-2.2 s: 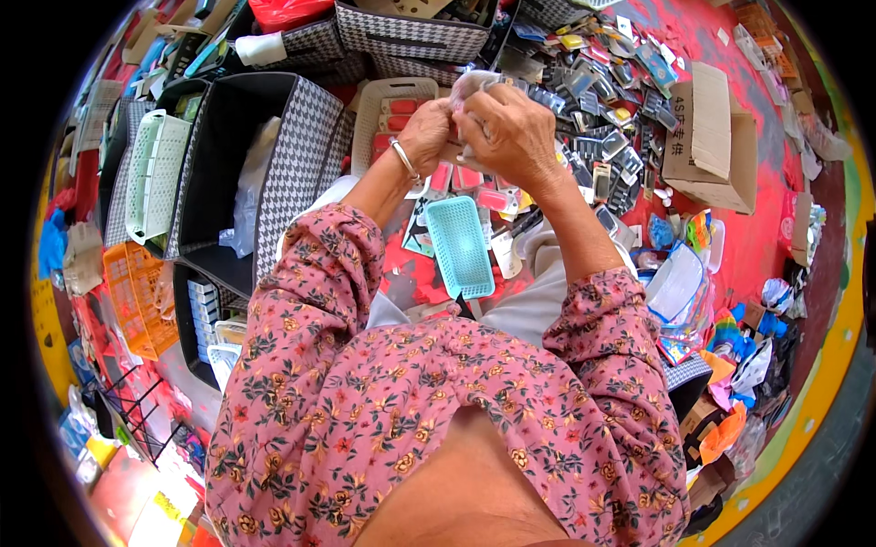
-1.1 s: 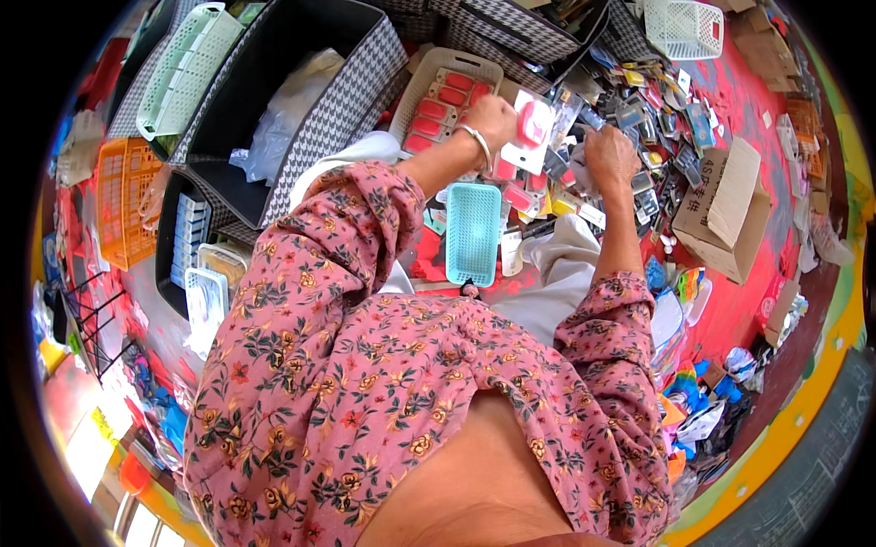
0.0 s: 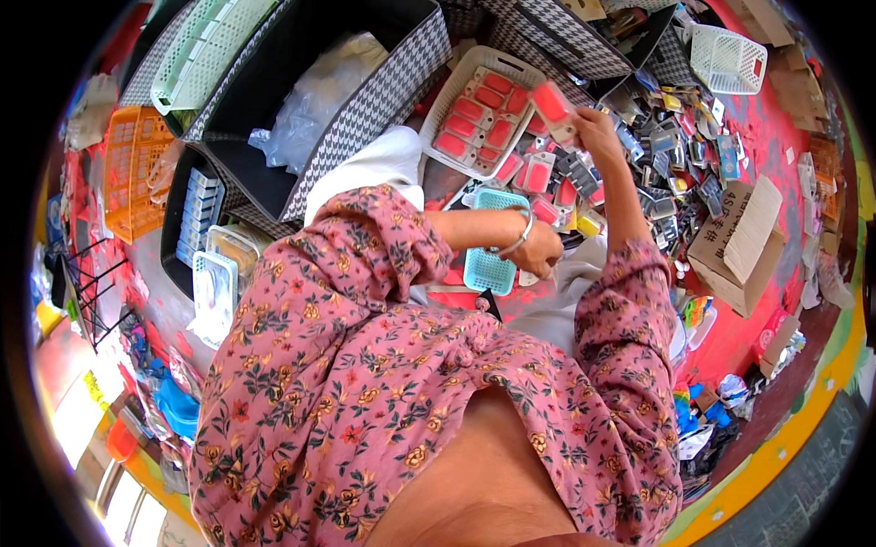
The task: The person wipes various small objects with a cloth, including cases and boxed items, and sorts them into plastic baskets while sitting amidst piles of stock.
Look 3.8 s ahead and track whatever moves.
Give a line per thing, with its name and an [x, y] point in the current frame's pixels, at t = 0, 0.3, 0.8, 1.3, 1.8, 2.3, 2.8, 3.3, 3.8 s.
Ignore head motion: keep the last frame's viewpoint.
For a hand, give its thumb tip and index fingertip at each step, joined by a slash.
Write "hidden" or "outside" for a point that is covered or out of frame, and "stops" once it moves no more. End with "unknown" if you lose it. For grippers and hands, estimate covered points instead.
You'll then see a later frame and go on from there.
red case in blister pack: [552, 108] [494, 95] [502, 98] [497, 97] [497, 97] [497, 97] hidden hidden hidden
left hand: [545, 279]/[543, 264] [521, 284]/[519, 269] [498, 287]/[507, 284] [488, 250]/[485, 244] [495, 240]/[500, 230] [495, 179]/[506, 160] [502, 179]/[506, 155] [534, 190]/[547, 169] [541, 203]/[550, 181]
right hand: [573, 115]/[564, 117] [513, 98]/[508, 93] [507, 110]/[503, 106] [623, 192]/[624, 196] [595, 204]/[596, 198] [653, 341]/[650, 331] [516, 350]/[510, 350] [514, 341]/[518, 334] [508, 351]/[503, 345]

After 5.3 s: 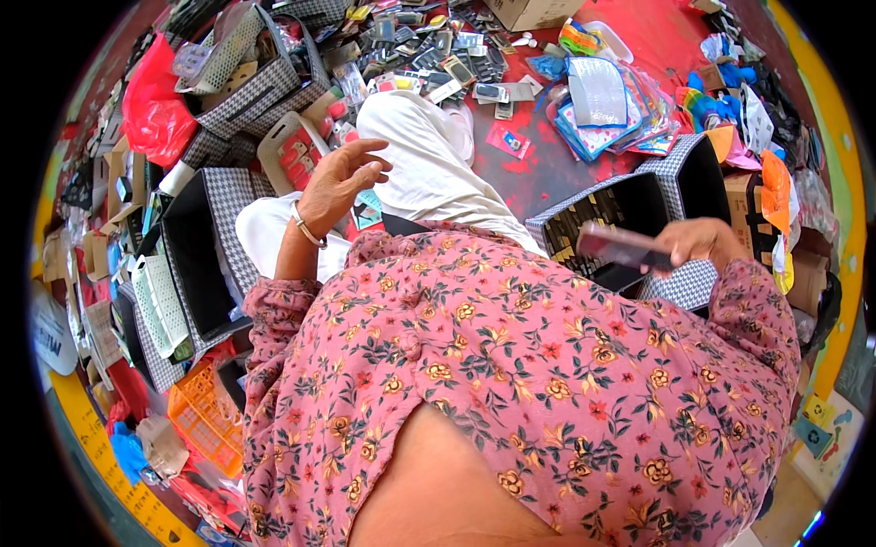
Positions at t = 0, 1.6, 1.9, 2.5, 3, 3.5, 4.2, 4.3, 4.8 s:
smartphone in pinkish-brown case: [626, 249] [439, 105] [471, 97] [463, 101] [443, 101] [448, 113] [575, 261] [568, 288] [535, 278]
left hand: [382, 162]/[387, 146] [434, 103]/[348, 49] [436, 118]/[368, 28] [453, 124]/[375, 27] [445, 106]/[377, 46] [453, 103]/[391, 47] [494, 262]/[501, 252] [495, 260]/[496, 250] [505, 302]/[505, 293]
right hand: [679, 262]/[650, 266] [489, 132]/[430, 135] [544, 130]/[445, 121] [525, 139]/[441, 135] [461, 163]/[444, 153] [468, 175]/[454, 148] [608, 304]/[582, 281] [611, 320]/[580, 290] [574, 313]/[567, 289]

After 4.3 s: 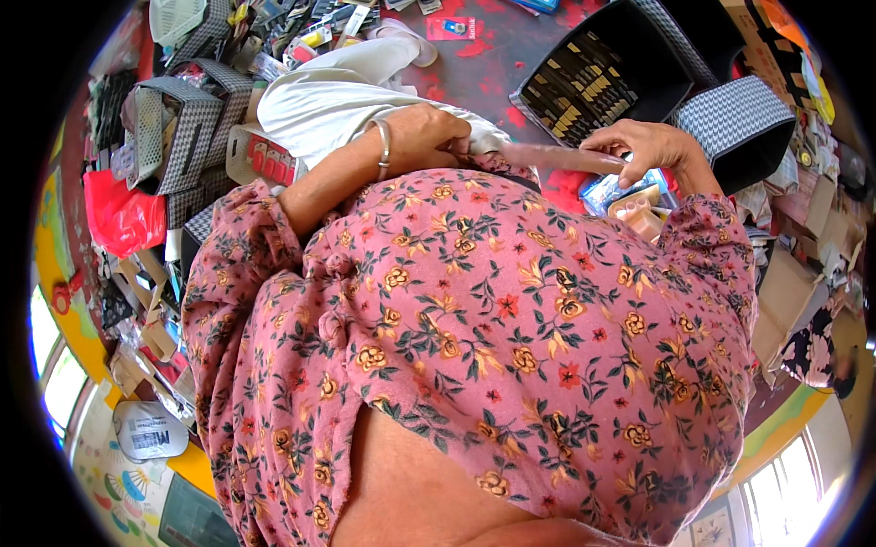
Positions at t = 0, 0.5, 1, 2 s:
smartphone in pinkish-brown case: [564, 160] [521, 160] [520, 154] hidden
left hand: [454, 161]/[452, 149] [459, 214]/[463, 200] [465, 182]/[459, 177] [488, 163]/[472, 162]
right hand: [627, 187]/[583, 157] [579, 189]/[568, 160] [558, 190]/[565, 150] [490, 165]/[512, 167]

